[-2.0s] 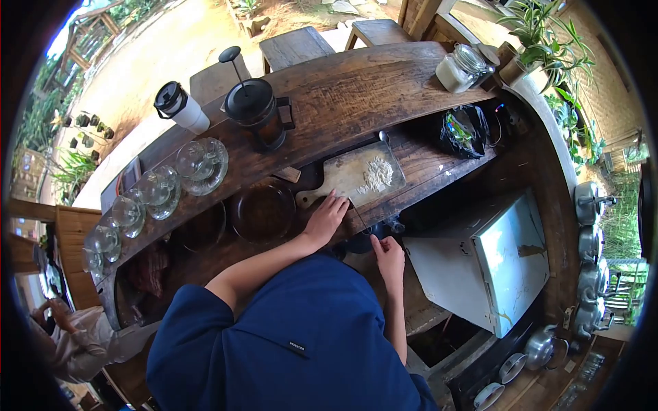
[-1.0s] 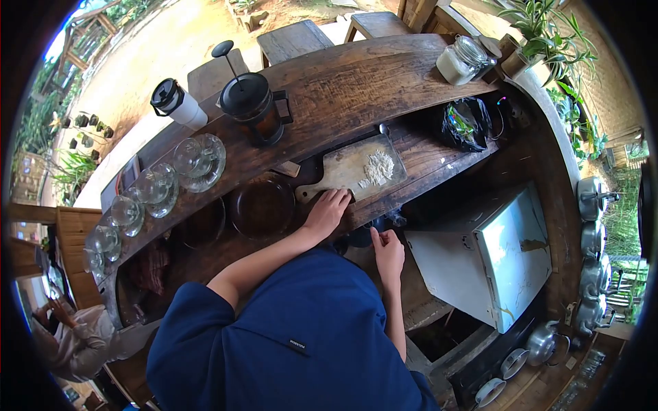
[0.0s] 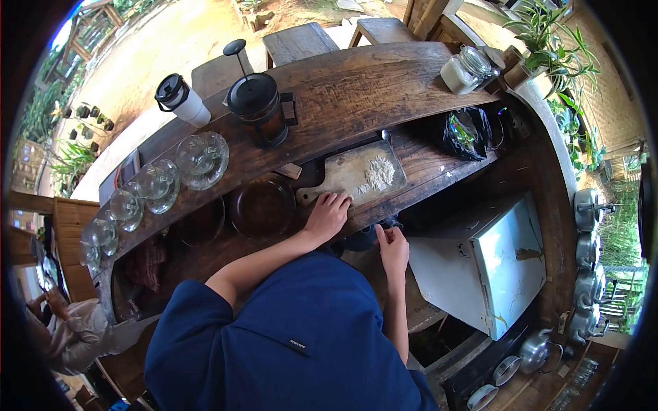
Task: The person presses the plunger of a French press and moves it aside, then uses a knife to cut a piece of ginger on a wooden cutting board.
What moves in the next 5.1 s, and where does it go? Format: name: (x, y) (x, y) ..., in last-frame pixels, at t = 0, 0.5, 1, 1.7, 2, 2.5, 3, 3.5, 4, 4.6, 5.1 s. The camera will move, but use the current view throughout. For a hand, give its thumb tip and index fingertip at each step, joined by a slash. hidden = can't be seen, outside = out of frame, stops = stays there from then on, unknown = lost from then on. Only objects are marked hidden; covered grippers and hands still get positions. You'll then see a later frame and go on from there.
right hand: (377, 226)/(382, 238) (369, 233)/(373, 244) (369, 230)/(374, 241) (369, 236)/(373, 249) (367, 232)/(372, 244) (371, 240)/(374, 252) (368, 236)/(371, 248) (367, 235)/(372, 246) (377, 231)/(380, 243) (366, 234)/(370, 246) (374, 233)/(378, 246)

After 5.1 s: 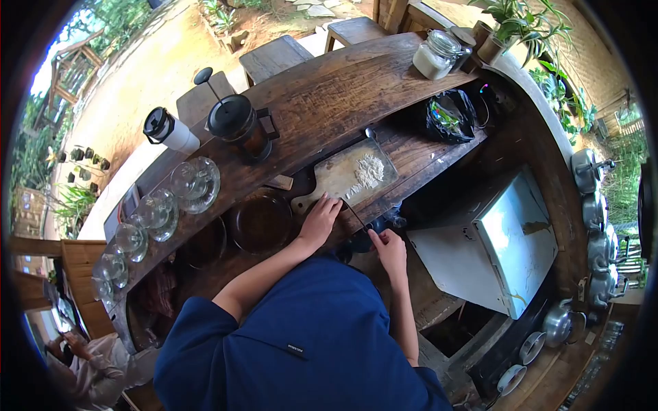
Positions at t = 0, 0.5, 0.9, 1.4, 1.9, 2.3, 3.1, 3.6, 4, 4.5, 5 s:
left hand: (332, 217)/(340, 202) (342, 210)/(346, 201) stops

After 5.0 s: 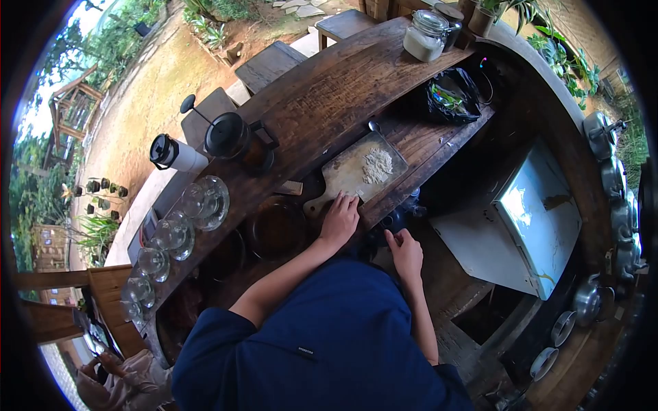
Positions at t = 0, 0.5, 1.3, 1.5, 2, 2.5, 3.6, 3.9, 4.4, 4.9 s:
thin dark-bladed knife: (373, 216) (372, 215) (379, 204) (370, 209) (368, 211) (372, 215) (365, 210) stops
right hand: (387, 232)/(398, 242) (385, 231)/(394, 240) (391, 216)/(402, 227) (385, 221)/(397, 230) (382, 223)/(392, 233) (386, 230)/(395, 241) (378, 224)/(389, 232) (377, 222)/(388, 231) stops

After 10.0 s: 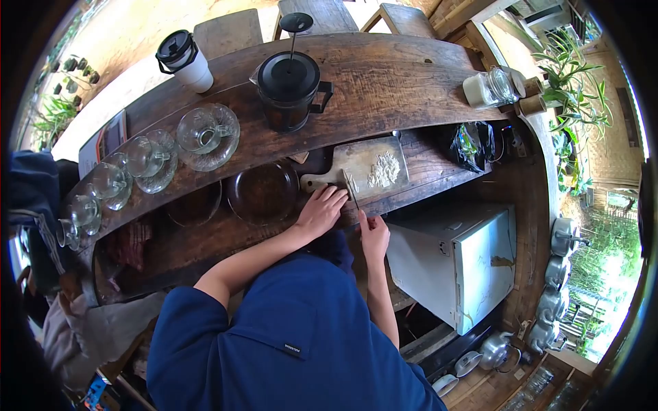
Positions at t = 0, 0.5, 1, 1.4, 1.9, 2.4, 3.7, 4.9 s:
thin dark-bladed knife: (354, 197) (358, 209) (357, 211) (354, 203) (354, 206) (355, 210) (353, 207) (351, 207)
right hand: (360, 213)/(364, 224) (364, 221)/(367, 234) (363, 226)/(367, 238) (362, 218)/(366, 230) (362, 222)/(367, 232) (361, 226)/(367, 236) (362, 222)/(366, 235) (358, 222)/(361, 235)

